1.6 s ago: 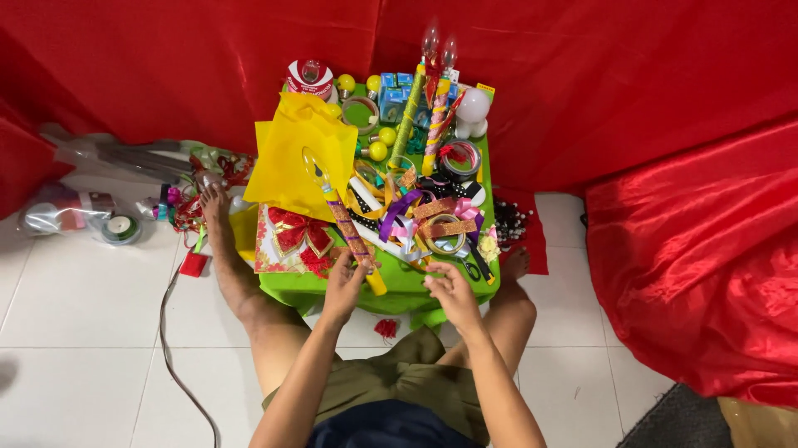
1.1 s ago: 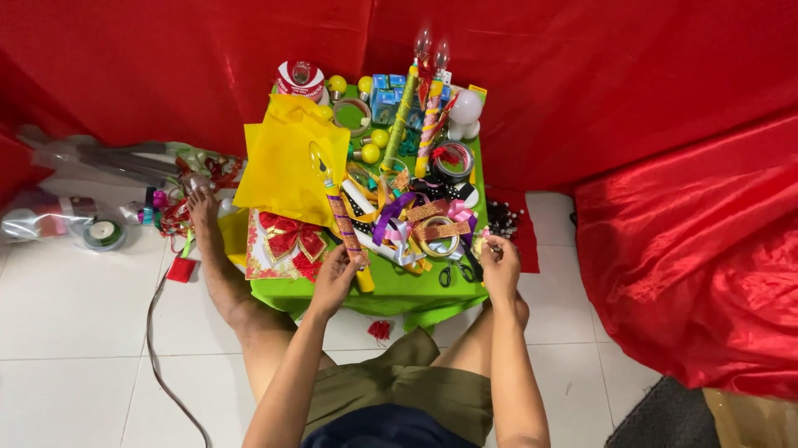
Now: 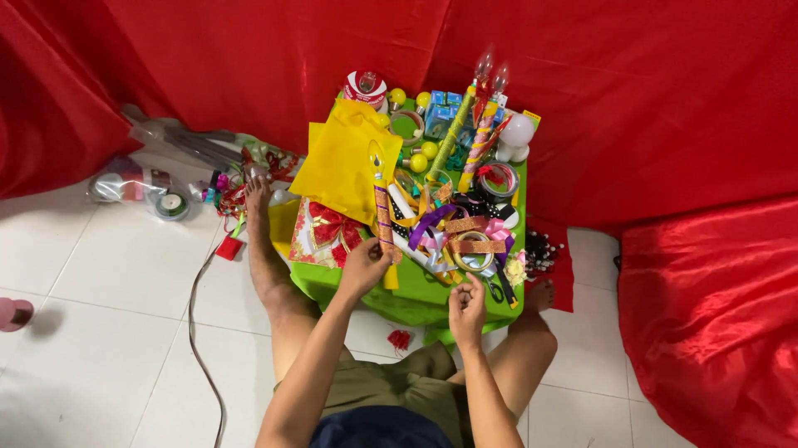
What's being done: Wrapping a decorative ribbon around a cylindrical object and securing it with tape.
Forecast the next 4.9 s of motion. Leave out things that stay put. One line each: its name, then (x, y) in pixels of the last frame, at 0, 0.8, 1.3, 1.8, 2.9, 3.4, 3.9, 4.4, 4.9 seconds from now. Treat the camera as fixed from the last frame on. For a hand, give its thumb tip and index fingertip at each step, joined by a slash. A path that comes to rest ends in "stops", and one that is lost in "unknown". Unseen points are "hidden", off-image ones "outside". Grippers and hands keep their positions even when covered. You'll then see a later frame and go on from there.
pale yellow masking tape roll: (471, 251) (471, 251) (471, 251) (471, 251) (472, 247) (495, 226) (482, 228) (517, 235) (504, 239)
left hand: (393, 256)/(387, 243) (381, 253)/(371, 236) (366, 298)/(370, 280) (389, 317)/(397, 310) (405, 332)/(415, 332) (401, 330)/(411, 330) stops
right hand: (457, 292)/(469, 275) (454, 294)/(461, 279) (482, 295)/(485, 287) (474, 297)/(476, 289) (461, 267)/(465, 258) (494, 257)/(484, 241) (485, 254)/(472, 243) (499, 254)/(497, 240) (496, 264)/(491, 253)

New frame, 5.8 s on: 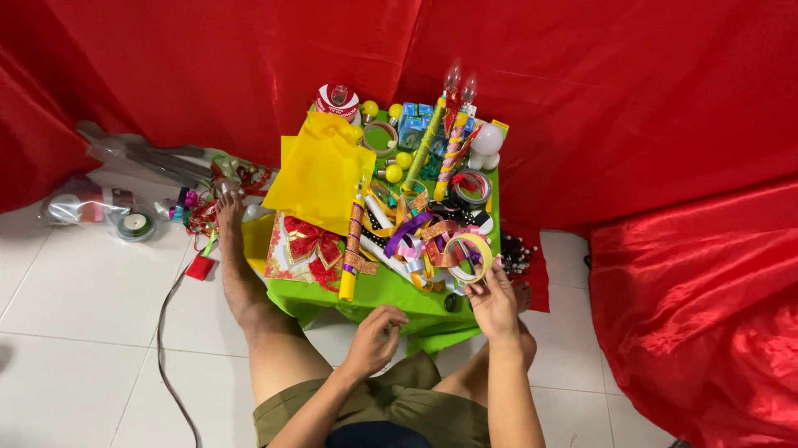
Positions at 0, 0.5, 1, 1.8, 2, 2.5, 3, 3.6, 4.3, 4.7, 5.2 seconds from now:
pale yellow masking tape roll: (468, 258) (458, 264) (452, 262) (462, 255) (496, 248) (428, 288) (405, 298) (412, 296) (413, 298) (419, 310) (427, 310)
left hand: (395, 325)/(406, 323) (410, 278)/(412, 263) (432, 277)/(456, 251) (400, 281)/(419, 267) (391, 312)/(408, 309) (388, 315)/(392, 309) (415, 326)/(394, 283) (404, 322)/(409, 309) (413, 327)/(401, 308) (394, 324)/(402, 306) (400, 321)/(400, 307)
right hand: (489, 271)/(485, 265) (480, 278)/(472, 266) (469, 273)/(464, 269) (482, 273)/(475, 264) (519, 265)/(512, 249) (437, 312)/(431, 306) (414, 326)/(412, 319) (411, 328)/(410, 314) (411, 329)/(411, 315) (433, 336)/(444, 325) (418, 328)/(427, 320)

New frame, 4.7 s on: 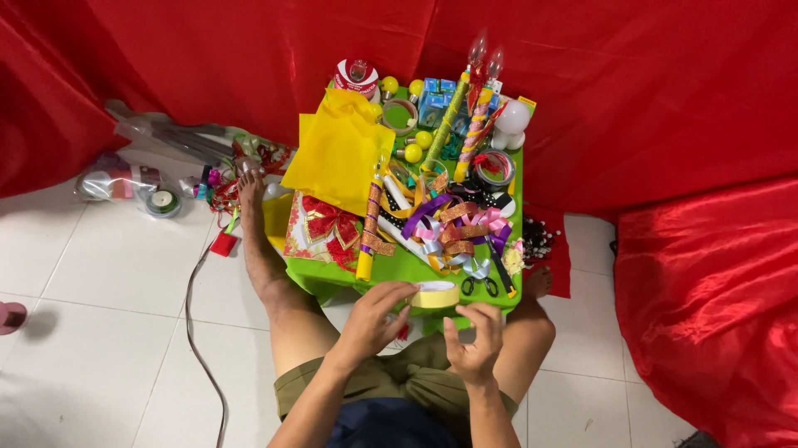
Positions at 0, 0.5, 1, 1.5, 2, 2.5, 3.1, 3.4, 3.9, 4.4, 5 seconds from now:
pale yellow masking tape roll: (435, 294) (443, 294) (439, 296) (444, 295) (440, 297) (439, 298) (449, 304) (452, 324) (411, 304) (401, 293) (383, 271)
black craft knife: (501, 273) (501, 273) (501, 273) (501, 273) (501, 273) (501, 273) (501, 273) (501, 273) (504, 267) (499, 264) (510, 287)
left hand: (409, 307)/(417, 289) (415, 304)/(415, 290) (415, 299)/(413, 293) (418, 299)/(418, 285) (414, 292)/(415, 288) (414, 288)/(414, 288) (404, 283)/(412, 285) (435, 338)/(442, 312) (414, 332)/(411, 318) (406, 314)/(407, 309) (395, 295)/(394, 281)
right hand: (448, 320)/(459, 310) (433, 311)/(443, 304) (426, 314)/(436, 308) (428, 313)/(438, 308) (425, 314)/(436, 309) (431, 315)/(440, 307) (452, 317)/(454, 308) (477, 314)/(462, 307) (502, 279)/(511, 270) (499, 278)/(504, 264) (518, 305)/(517, 292)

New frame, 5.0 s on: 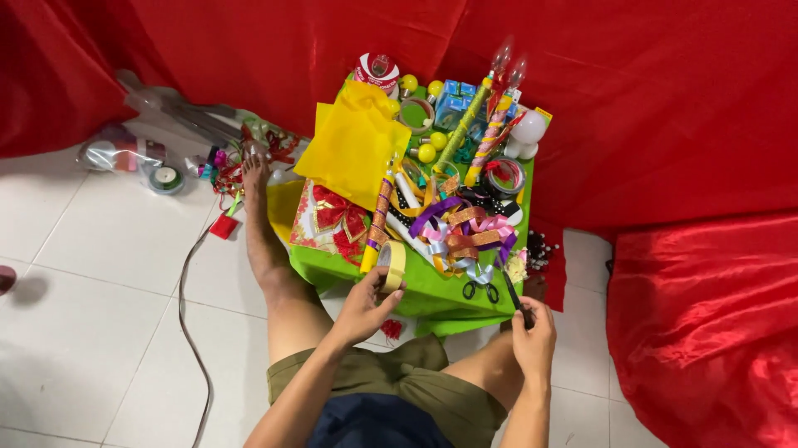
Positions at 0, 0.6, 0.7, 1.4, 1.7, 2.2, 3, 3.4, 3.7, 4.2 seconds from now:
pale yellow masking tape roll: (391, 268) (402, 271) (400, 270) (399, 274) (400, 275) (392, 267) (390, 281) (405, 290) (429, 311) (465, 275)
black craft knife: (514, 295) (439, 317) (438, 317) (440, 313) (438, 311) (441, 309) (502, 278) stops
left hand: (401, 293)/(401, 279) (393, 280)/(404, 297) (401, 282)/(403, 299) (402, 289)/(400, 298) (404, 290)/(402, 298) (397, 283)/(394, 291) (394, 299)/(398, 293) (408, 312)/(413, 303) (423, 326)/(434, 322) (391, 290)/(393, 285)
right hand: (520, 313)/(519, 300) (445, 330)/(445, 316) (443, 328)/(443, 314) (443, 322)/(442, 310) (442, 320)/(441, 308) (443, 320)/(443, 308) (497, 285)/(506, 277) (449, 296)/(452, 283) (436, 306)/(432, 289) (484, 276)/(489, 271)

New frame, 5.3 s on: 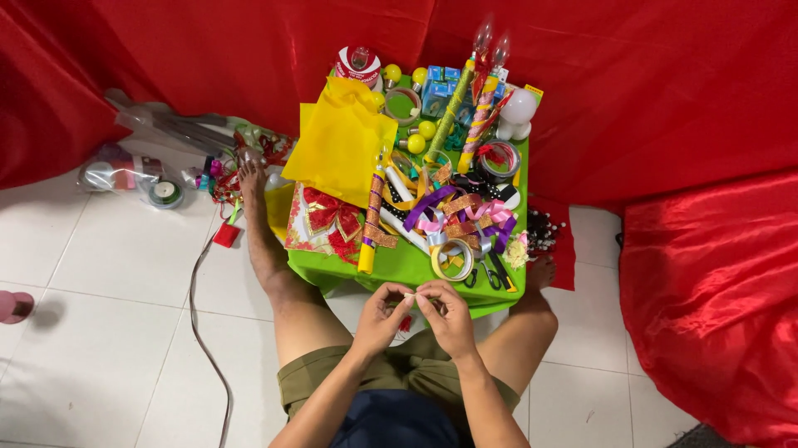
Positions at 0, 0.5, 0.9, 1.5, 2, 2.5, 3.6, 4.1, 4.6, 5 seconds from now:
yellow candle-bulb tube wrapped in copper and purple ribbon: (374, 208) (374, 207) (375, 206) (374, 205) (376, 204) (376, 204) (368, 221) (361, 238) (361, 240) (357, 249)
small piece of masking tape: (410, 296) (439, 294) (440, 296) (436, 297) (436, 297) (439, 297) (435, 298) (406, 329) stops
left hand: (411, 297)/(410, 292) (378, 256)/(361, 233) (378, 253)/(364, 226) (377, 254)/(373, 231) (375, 236)/(372, 229) (379, 232)/(374, 230) (398, 254)/(367, 231) (406, 270)/(372, 246) (407, 270)/(381, 251) (406, 272)/(381, 252)
right hand: (420, 296)/(416, 295) (445, 297)/(441, 294) (447, 298)/(443, 295) (443, 300)/(440, 296) (441, 300)/(437, 300) (444, 299)/(439, 299) (441, 300)/(426, 284) (411, 329)/(409, 296) stops

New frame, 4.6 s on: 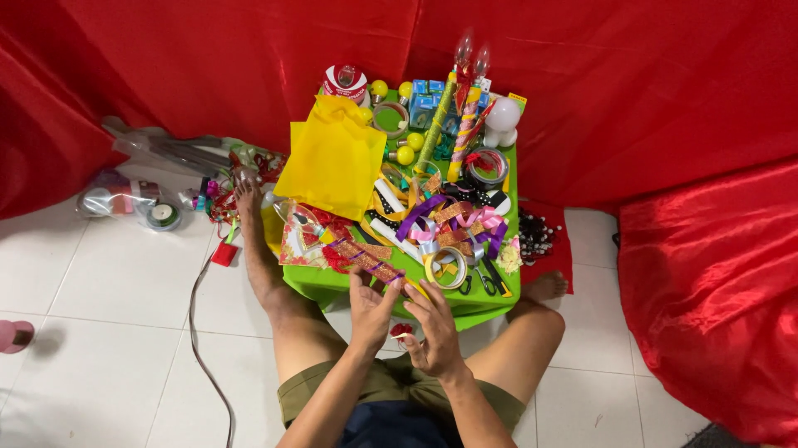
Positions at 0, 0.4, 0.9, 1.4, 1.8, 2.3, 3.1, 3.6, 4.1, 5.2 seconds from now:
yellow candle-bulb tube wrapped in copper and purple ribbon: (352, 253) (348, 261) (340, 290) (343, 295) (343, 298) (344, 296) (357, 293) (370, 272) (368, 230) (366, 221)
left hand: (399, 280)/(373, 262) (398, 282)/(373, 263) (399, 301)/(375, 285) (402, 301)/(376, 287) (401, 304)/(375, 289) (400, 306)/(377, 289) (406, 313)/(387, 292) (410, 309)/(398, 281) (393, 260)/(379, 232) (388, 257)/(369, 224)
right hand: (406, 337)/(403, 304) (406, 336)/(403, 305) (431, 306)/(439, 300) (412, 299)/(418, 309) (407, 301)/(416, 306) (425, 306)/(434, 290) (412, 311)/(418, 294) (423, 304)/(419, 297) (406, 270)/(405, 265) (384, 279)/(393, 269)

